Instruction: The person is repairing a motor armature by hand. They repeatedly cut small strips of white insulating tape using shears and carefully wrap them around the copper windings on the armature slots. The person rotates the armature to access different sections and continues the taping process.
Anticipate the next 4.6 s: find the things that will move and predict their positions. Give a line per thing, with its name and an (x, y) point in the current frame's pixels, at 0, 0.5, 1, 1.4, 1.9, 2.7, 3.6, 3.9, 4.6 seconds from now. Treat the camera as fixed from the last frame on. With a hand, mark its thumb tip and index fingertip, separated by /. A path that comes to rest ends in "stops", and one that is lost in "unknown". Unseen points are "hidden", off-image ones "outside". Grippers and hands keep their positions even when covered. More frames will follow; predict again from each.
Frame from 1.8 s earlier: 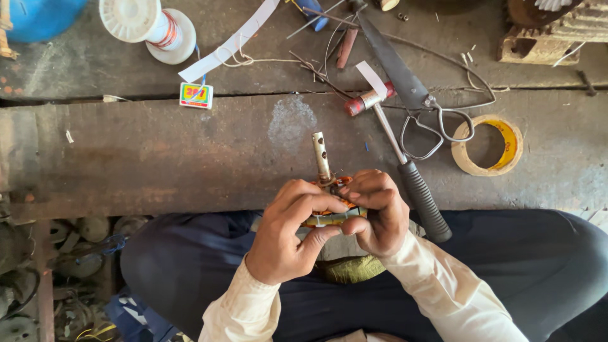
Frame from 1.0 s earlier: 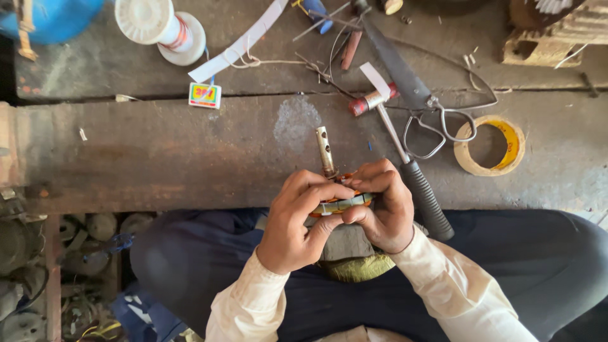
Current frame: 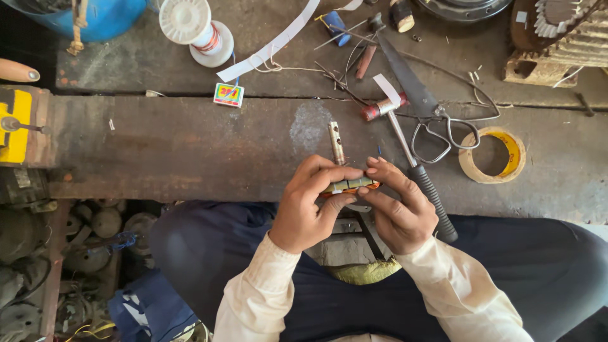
copper-wound motor armature with steel shaft: (347, 185) (345, 180) (330, 161) (337, 158) (344, 155) (359, 164) (358, 168) (363, 178) (359, 177)
left hand: (354, 193)/(356, 172) (351, 189)/(353, 167) (329, 167)/(320, 130) (336, 161)/(326, 135) (353, 165)/(349, 132) (362, 176)/(351, 167) (362, 180)/(347, 160) (355, 189)/(348, 164) (359, 197)/(361, 142)
right hand: (368, 191)/(363, 189) (376, 189)/(360, 180) (352, 162)/(363, 133) (352, 151)/(355, 132) (363, 155)/(368, 141) (373, 175)/(379, 172) (374, 176)/(377, 175) (380, 170)/(381, 163) (379, 186)/(372, 166)

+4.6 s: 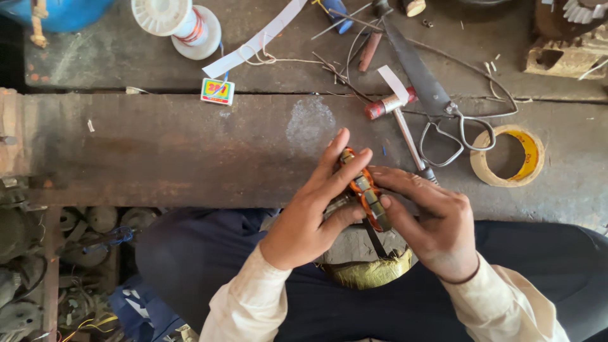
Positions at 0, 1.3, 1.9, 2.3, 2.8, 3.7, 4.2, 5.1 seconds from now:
copper-wound motor armature with steel shaft: (365, 191) (377, 198) (375, 191) (375, 196) (370, 196) (384, 168) (384, 167) (377, 178)
left hand: (365, 212)/(367, 154) (375, 222)/(390, 177) (378, 222)/(388, 181) (386, 233)/(391, 179) (377, 235)/(389, 190) (377, 184)/(378, 150) (378, 180)/(377, 145) (373, 185)/(369, 152)
right hand: (388, 200)/(380, 178) (396, 207)/(392, 186) (396, 205)/(397, 193) (396, 215)/(393, 197) (394, 216)/(390, 210) (407, 182)/(404, 159) (397, 181)/(391, 153) (378, 198)/(388, 172)

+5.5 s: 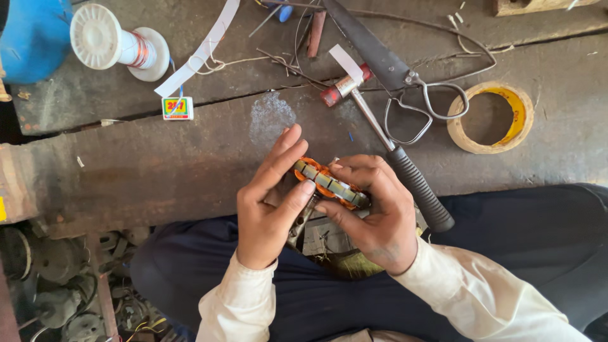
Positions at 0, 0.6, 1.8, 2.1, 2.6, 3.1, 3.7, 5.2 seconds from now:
copper-wound motor armature with steel shaft: (331, 183) (321, 186) (334, 168) (333, 163) (333, 163) (329, 166) (328, 168) (332, 176)
left hand: (308, 186)/(304, 145) (301, 194)/(302, 144) (337, 188)/(331, 141) (336, 180)/(330, 137) (337, 181)/(333, 137) (338, 182)/(329, 140) (330, 178)/(331, 147) (341, 188)/(340, 151)
right hand: (319, 208)/(338, 174) (311, 211)/(329, 176) (349, 176)/(348, 167) (350, 171)/(349, 162) (353, 166)/(347, 159) (354, 172)/(346, 163) (351, 187)/(345, 174) (359, 188)/(351, 174)

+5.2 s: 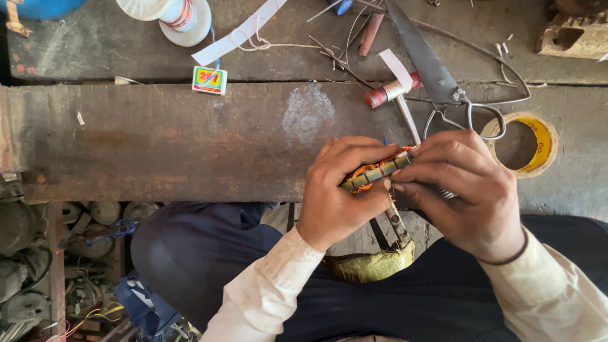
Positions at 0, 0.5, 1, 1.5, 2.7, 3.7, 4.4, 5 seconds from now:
large steel shears: (449, 89) (449, 89) (449, 89) (449, 89) (449, 89) (548, 160) (579, 196) (460, 299)
left hand: (382, 185)/(392, 148) (383, 185)/(393, 148) (381, 184)/(391, 147) (385, 186)/(397, 149) (376, 183)/(387, 150) (379, 181)/(388, 153) (370, 177)/(385, 147) (371, 177)/(384, 148)
right hand: (402, 188)/(402, 172) (403, 185)/(403, 169) (402, 186)/(403, 171) (403, 190)/(407, 173) (445, 151)/(444, 139) (510, 223)/(585, 123) (585, 264)/(536, 173) (440, 322)/(438, 280)

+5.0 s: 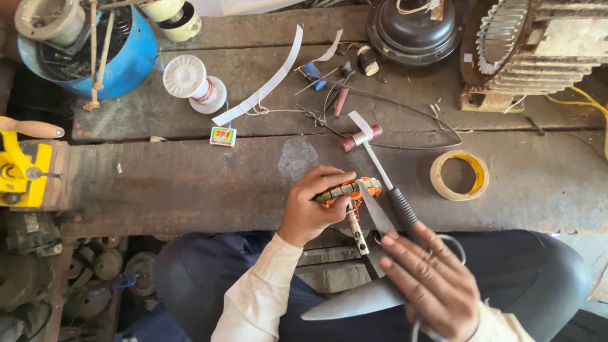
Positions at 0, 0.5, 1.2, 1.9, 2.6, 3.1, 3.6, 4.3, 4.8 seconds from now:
large steel shears: (409, 271) (390, 276) (393, 274) (399, 273) (402, 278) (399, 276) (403, 270) (407, 266) (417, 263)
right hand: (396, 289)/(391, 255) (402, 284)/(379, 274) (399, 318)/(383, 262) (409, 322)/(391, 262) (412, 292)/(389, 261) (417, 291)/(391, 262) (416, 323)/(390, 262) (416, 314)/(393, 260) (422, 304)/(400, 257)

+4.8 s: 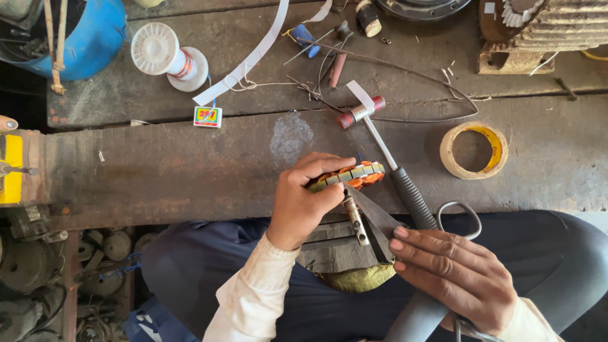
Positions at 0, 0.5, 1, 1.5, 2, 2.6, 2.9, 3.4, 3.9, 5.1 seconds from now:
large steel shears: (422, 266) (417, 263) (419, 259) (413, 262) (410, 266) (408, 267) (408, 266) (412, 266) (411, 276) (433, 86)
right hand: (427, 316)/(402, 258) (409, 286)/(397, 259) (409, 284)/(398, 255) (411, 298)/(398, 253) (409, 288)/(395, 260) (404, 288)/(391, 263) (404, 286)/(393, 262) (419, 304)/(402, 257) (409, 293)/(396, 262) (424, 124)/(412, 84)

